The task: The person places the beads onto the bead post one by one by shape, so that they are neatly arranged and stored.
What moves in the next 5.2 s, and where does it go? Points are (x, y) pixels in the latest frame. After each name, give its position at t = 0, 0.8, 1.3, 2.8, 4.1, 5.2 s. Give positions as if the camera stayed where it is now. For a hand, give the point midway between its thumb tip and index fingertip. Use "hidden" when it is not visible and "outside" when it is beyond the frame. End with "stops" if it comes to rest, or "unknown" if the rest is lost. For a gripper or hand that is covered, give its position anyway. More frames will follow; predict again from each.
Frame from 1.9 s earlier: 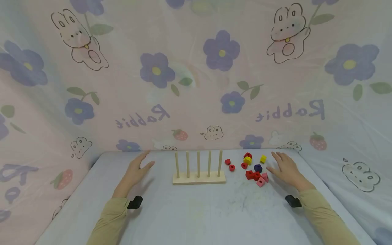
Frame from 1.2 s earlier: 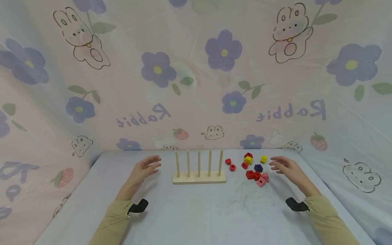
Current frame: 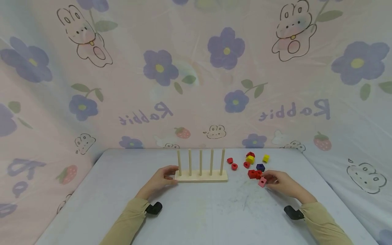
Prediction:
pink bead: (268, 177) (263, 176) (248, 156) (179, 151) (182, 175) (182, 174)
right hand: (266, 184) (263, 182) (247, 157) (180, 150) (186, 172) (268, 167)

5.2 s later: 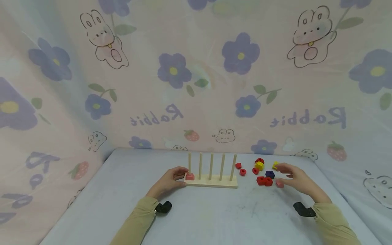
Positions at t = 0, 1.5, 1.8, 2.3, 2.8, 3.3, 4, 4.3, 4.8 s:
pink bead: (280, 183) (247, 141) (219, 139) (193, 145) (189, 151) (190, 161) (189, 173) stops
right hand: (278, 174) (246, 141) (219, 140) (193, 144) (189, 151) (192, 160) (195, 174) (198, 174) (221, 184)

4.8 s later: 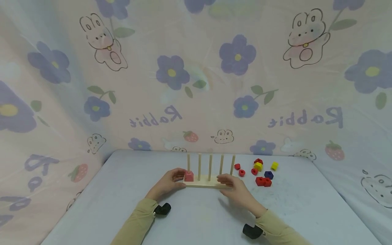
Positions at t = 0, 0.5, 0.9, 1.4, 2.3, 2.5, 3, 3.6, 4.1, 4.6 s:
dark blue cube bead: (268, 175) (268, 175) (268, 175) (269, 174) (267, 152) (258, 145) (227, 140) (201, 150) (200, 152) (200, 162)
right hand: (220, 185) (266, 174) (277, 172) (272, 175) (269, 153) (260, 145) (229, 141) (203, 151) (202, 153) (203, 163)

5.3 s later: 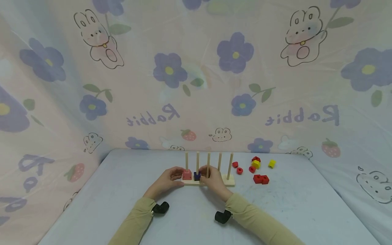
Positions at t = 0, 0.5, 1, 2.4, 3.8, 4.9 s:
red cube bead: (265, 180) (265, 180) (265, 180) (265, 179) (241, 149) (198, 149)
right hand: (201, 175) (203, 174) (217, 179) (264, 179) (241, 151) (198, 151)

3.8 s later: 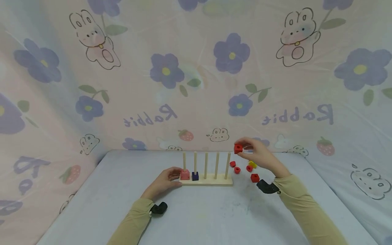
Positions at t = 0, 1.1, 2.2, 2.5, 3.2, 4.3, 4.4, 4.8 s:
red cube bead: (238, 148) (196, 150) (195, 167) (195, 171) stops
right hand: (238, 150) (196, 151) (198, 168) (199, 171) (204, 177) (263, 169) (264, 170) (261, 174)

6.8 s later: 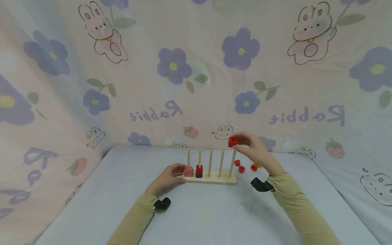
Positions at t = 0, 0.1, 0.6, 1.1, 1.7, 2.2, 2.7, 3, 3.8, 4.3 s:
red cube bead: (233, 142) (226, 143) (204, 146) (200, 145) (199, 151) (199, 163) stops
right hand: (234, 143) (227, 144) (206, 146) (202, 146) (201, 151) (202, 163) (204, 166) (211, 171) (257, 164) (264, 162)

